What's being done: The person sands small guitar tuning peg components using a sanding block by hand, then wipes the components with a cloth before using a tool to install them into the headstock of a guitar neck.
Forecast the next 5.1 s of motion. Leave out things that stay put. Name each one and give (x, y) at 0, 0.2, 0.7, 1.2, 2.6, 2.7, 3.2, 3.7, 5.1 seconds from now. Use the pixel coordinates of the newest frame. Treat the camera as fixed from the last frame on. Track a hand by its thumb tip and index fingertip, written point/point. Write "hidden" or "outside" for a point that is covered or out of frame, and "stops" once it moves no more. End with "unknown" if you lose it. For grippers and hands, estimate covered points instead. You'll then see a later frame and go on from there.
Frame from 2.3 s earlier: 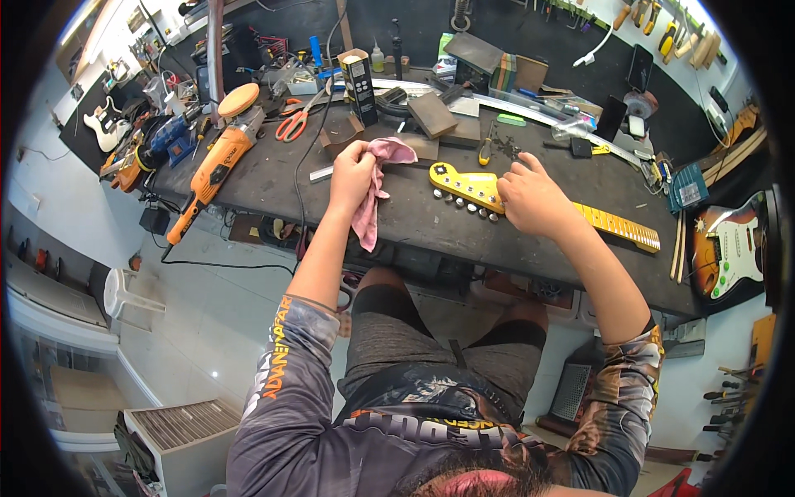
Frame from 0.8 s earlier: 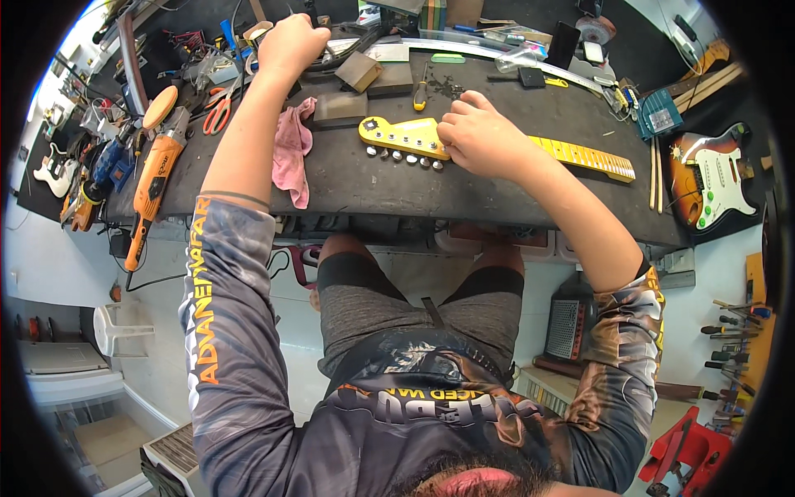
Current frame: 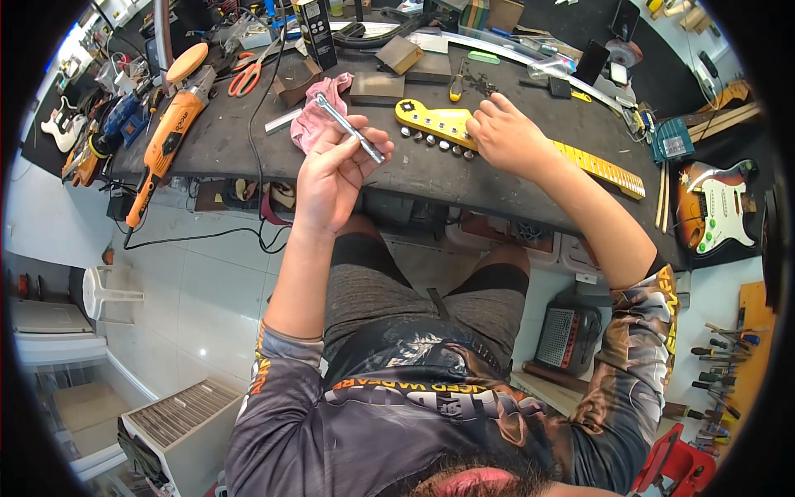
chrome ratchet socket wrench: (347, 125) (364, 130) (445, 99) (483, 109) (486, 104) (491, 113) (489, 118) (488, 108) (453, 80)
left hand: (350, 134)/(363, 115) (366, 134)/(380, 124) (454, 125)/(459, 115) (487, 129)/(479, 122) (483, 125)/(482, 120) (484, 125)/(483, 122) (489, 129)/(487, 121) (483, 126)/(482, 119) (474, 101)/(472, 98)
right hand: (478, 132)/(483, 127) (479, 132)/(484, 127) (485, 93)/(476, 78) (497, 106)/(478, 93) (502, 112)/(510, 106) (503, 112)/(508, 106) (498, 83)/(509, 97) (503, 98)/(518, 98) (512, 59)/(517, 71)

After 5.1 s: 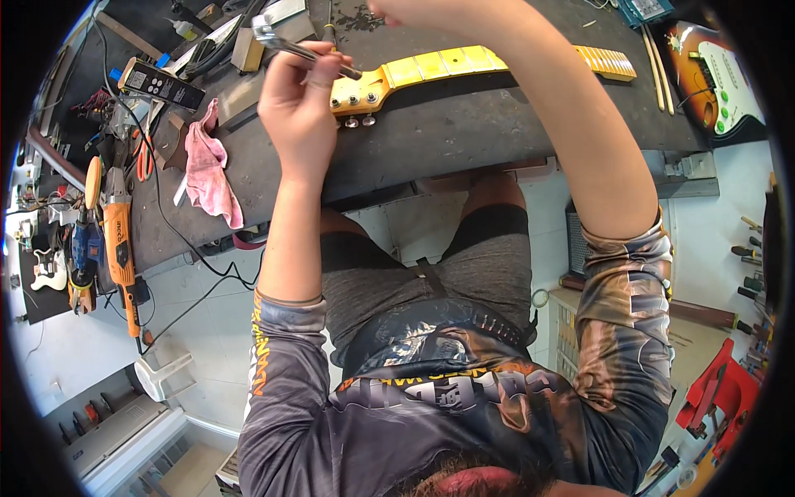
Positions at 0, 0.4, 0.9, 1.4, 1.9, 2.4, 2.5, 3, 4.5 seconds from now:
chrome ratchet socket wrench: (296, 50) (341, 45) (349, 52) (342, 44) (334, 36) (345, 57) (344, 60) (350, 52) (362, 66)
left hand: (338, 55)/(333, 53) (372, 71)/(364, 68) (363, 77)/(360, 80) (360, 78)/(371, 72) (360, 63)/(356, 52) (365, 80)/(352, 78) (366, 81)/(353, 78) (364, 84)/(365, 77) (366, 82)/(374, 76)
right hand: outside (355, 34)/(327, 14) (355, 44)/(338, 24) (350, 55)/(383, 60) (342, 17)/(333, 5) (360, 48)/(306, 34) (364, 49)/(309, 34) (365, 54)/(358, 24) (370, 50)/(389, 34)

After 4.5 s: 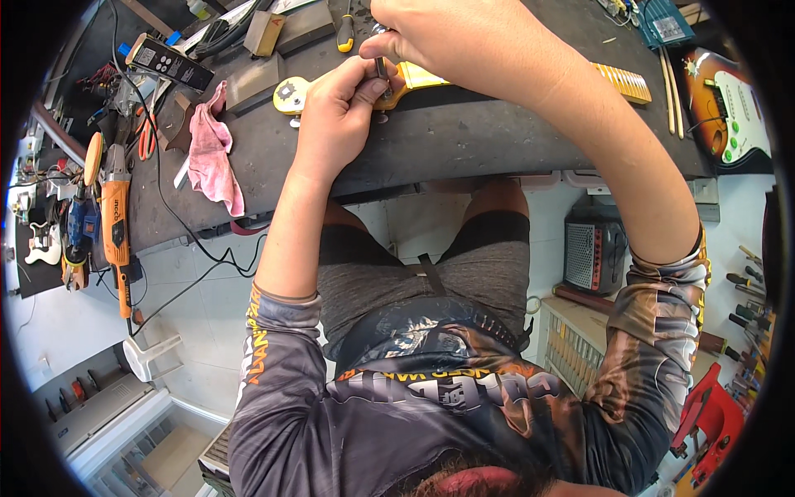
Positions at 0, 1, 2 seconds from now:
chrome ratchet socket wrench: (380, 60) (353, 52) (361, 47)
left hand: (382, 77)/(391, 71) (371, 75)/(367, 63) (374, 64)/(382, 53)
right hand: (392, 45)/(412, 30) (359, 33)/(373, 22) (357, 39)/(359, 20)

